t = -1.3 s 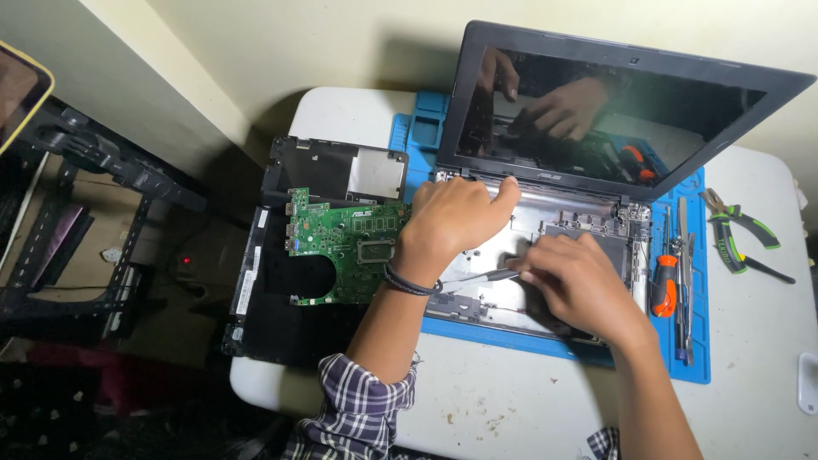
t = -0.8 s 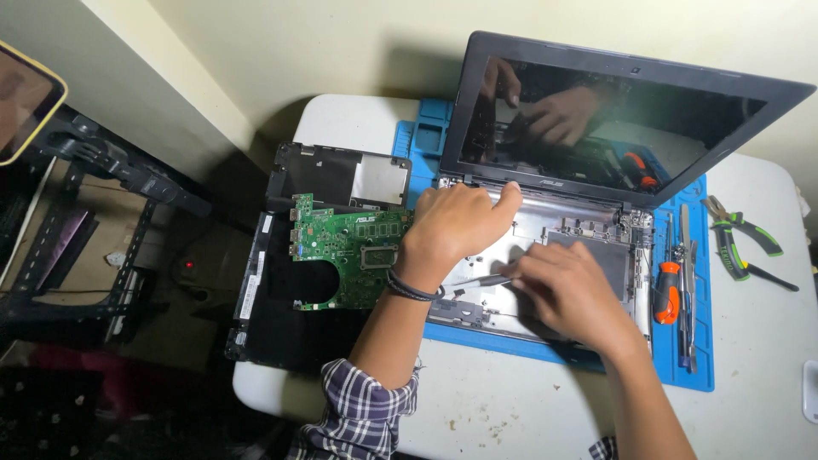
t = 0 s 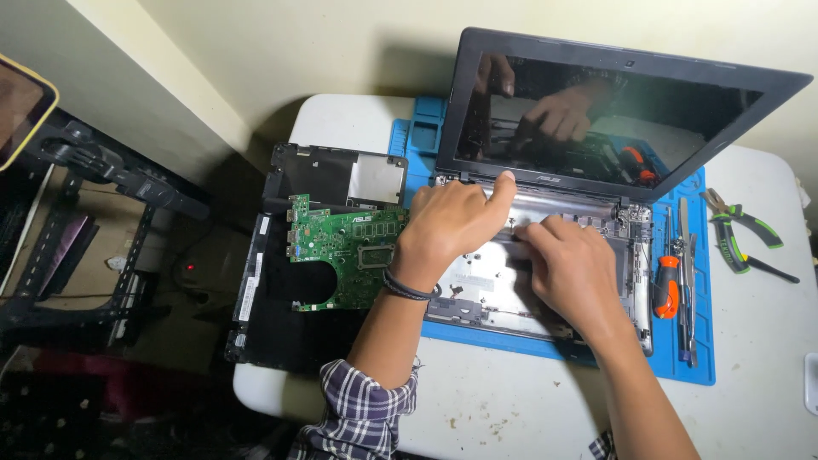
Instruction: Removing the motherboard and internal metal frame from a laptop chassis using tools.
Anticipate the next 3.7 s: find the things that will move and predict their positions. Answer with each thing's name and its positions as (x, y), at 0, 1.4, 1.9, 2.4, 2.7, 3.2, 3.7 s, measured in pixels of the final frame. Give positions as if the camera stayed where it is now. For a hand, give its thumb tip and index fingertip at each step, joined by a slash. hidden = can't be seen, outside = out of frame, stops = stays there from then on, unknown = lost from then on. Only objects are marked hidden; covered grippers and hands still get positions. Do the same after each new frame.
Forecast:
gray toothbrush-style cleaning brush: (513, 233) (530, 225) (509, 198) (500, 192) (505, 211) (519, 203) (532, 205)
left hand: (506, 174)/(482, 239) (503, 285)/(513, 280) (504, 282)/(511, 277) (504, 283)/(512, 281) (504, 285)/(509, 284) (509, 295)/(509, 282) (511, 297)/(510, 280)
right hand: (529, 244)/(524, 244) (559, 240)/(558, 239) (540, 212)/(538, 209) (531, 206)/(529, 200) (539, 226)/(537, 222) (552, 219)/(549, 221) (566, 221)/(562, 220)

